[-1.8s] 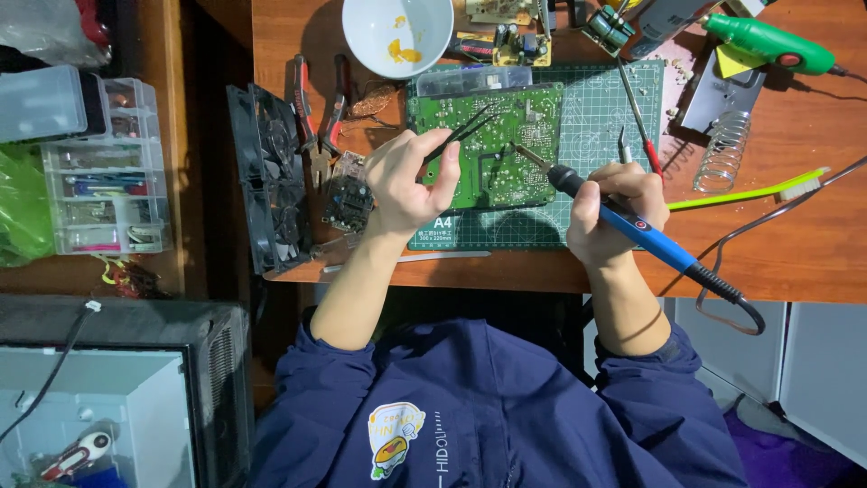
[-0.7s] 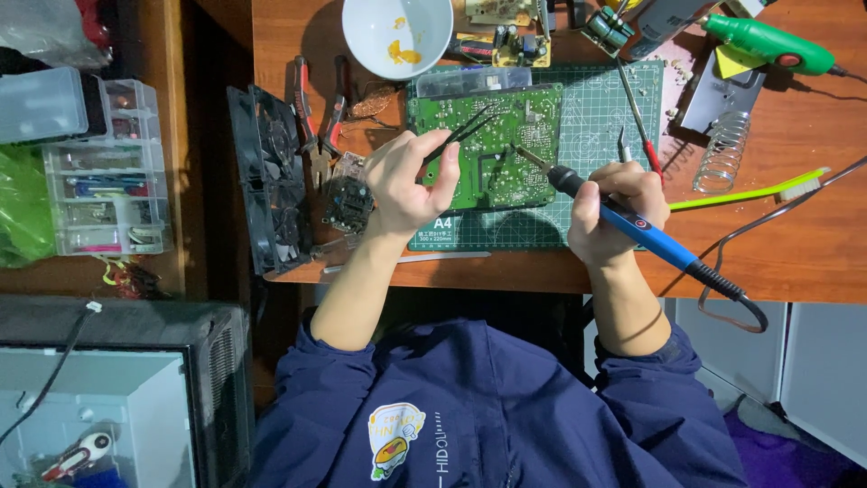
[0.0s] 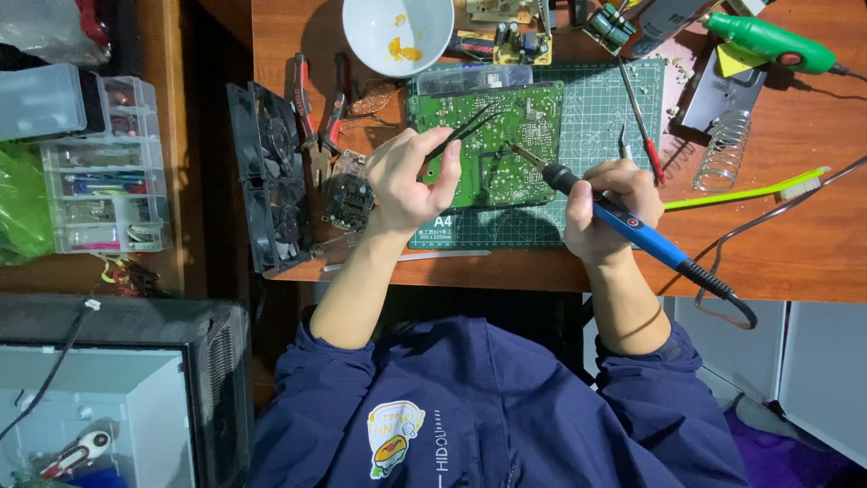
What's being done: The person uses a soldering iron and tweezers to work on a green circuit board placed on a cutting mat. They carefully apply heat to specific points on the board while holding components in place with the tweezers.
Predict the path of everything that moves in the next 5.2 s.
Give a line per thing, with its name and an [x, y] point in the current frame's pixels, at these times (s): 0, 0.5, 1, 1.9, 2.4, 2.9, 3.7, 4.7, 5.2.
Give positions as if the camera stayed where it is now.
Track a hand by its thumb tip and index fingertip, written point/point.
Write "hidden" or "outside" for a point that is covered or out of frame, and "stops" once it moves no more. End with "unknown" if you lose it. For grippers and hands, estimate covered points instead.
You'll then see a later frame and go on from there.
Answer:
right hand: [581, 179]/[592, 188] [584, 184]/[595, 191] [577, 183]/[588, 192] [579, 184]/[589, 193] [583, 186]/[593, 194] [564, 192]/[576, 197] [565, 189]/[578, 195] [573, 185]/[583, 191] [570, 183]/[582, 191]

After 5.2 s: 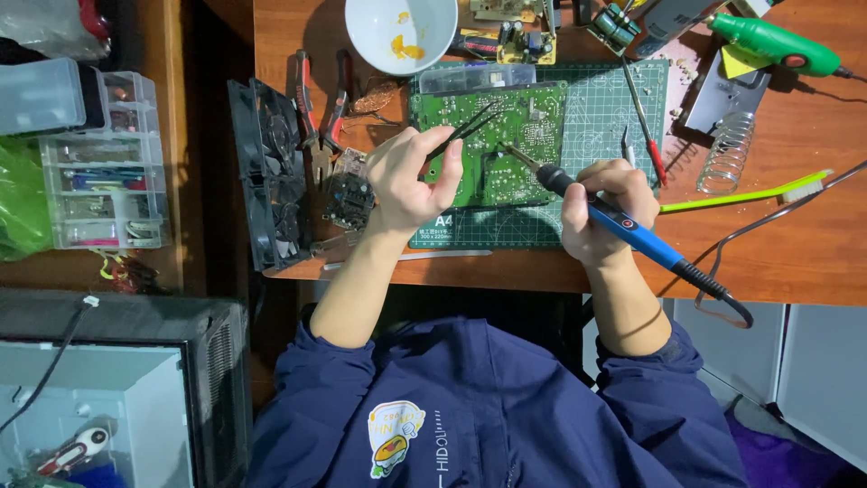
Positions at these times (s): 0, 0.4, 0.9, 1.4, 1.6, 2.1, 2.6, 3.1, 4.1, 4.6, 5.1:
black tweezers: [461, 130] [460, 130] [461, 130] [462, 131] [463, 131] [462, 131] [462, 130] [462, 130] [453, 114] stops
left hand: [459, 141]/[455, 133] [459, 141]/[455, 133] [459, 141]/[457, 134] [462, 142]/[458, 134] [462, 142]/[459, 134] [463, 142]/[459, 134] [462, 142]/[458, 133] [462, 142]/[458, 133] [443, 135]/[445, 116] [447, 124]/[447, 106] [458, 128]/[458, 112]

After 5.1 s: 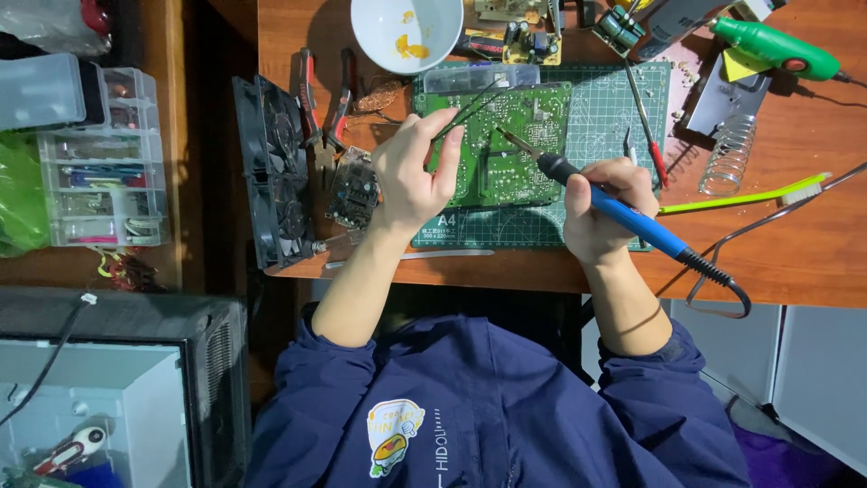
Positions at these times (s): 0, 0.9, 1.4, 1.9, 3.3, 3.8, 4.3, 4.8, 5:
blue soldering iron: [612, 207] [627, 179] [617, 133] [645, 171] [722, 164] [712, 157] stops
black tweezers: [466, 111] [464, 120] [460, 119] [464, 119] [555, 187] [561, 194] [551, 196] [552, 197] [554, 202]
left hand: [464, 128]/[464, 111] [464, 132]/[462, 117] [458, 133]/[457, 115] [460, 134]/[458, 116] [540, 190]/[549, 184] [535, 192]/[551, 192] [528, 196]/[547, 189] [527, 198]/[548, 193] [530, 199]/[548, 198]
right hand: [578, 171]/[589, 175] [585, 131]/[592, 156] [580, 124]/[581, 101] [604, 141]/[608, 137] [706, 144]/[706, 142] [691, 137]/[693, 138] stops

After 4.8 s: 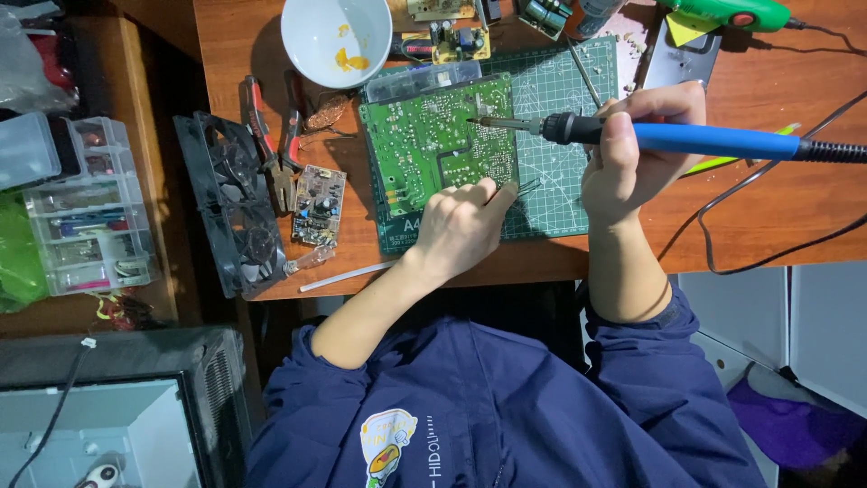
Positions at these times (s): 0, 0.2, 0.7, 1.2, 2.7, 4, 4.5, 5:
blue soldering iron: [650, 137] [651, 137] [646, 138] [645, 139] [618, 153] [619, 158] [602, 162] [559, 161]
black tweezers: [515, 191] [517, 196] [514, 195] [515, 196] [442, 170] [448, 165] [413, 171] [390, 184]
left hand: [490, 195]/[510, 187] [493, 196]/[510, 192] [479, 198]/[509, 186] [480, 201]/[508, 194] [427, 178]/[442, 177] [444, 177]/[443, 181] [403, 180]/[409, 176] [387, 190]/[391, 185]
right hand: [622, 118]/[629, 119] [623, 117]/[630, 119] [619, 116]/[622, 118] [618, 116]/[622, 117] [594, 126]/[566, 115] [591, 131]/[566, 124] [570, 133]/[539, 126] [532, 137]/[500, 128]

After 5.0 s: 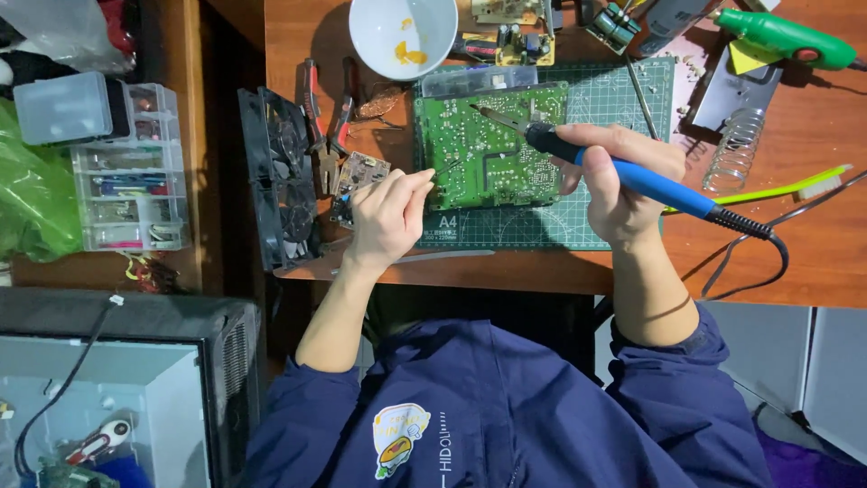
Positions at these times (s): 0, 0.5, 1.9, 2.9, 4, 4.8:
blue soldering iron: [618, 171] [610, 169] [619, 182] [615, 188] [618, 188] [601, 191]
right hand: [594, 144]/[559, 132] [564, 142]/[561, 128] [566, 147]/[584, 160] [570, 148]/[582, 160] [575, 145]/[582, 154] [554, 153]/[564, 173]

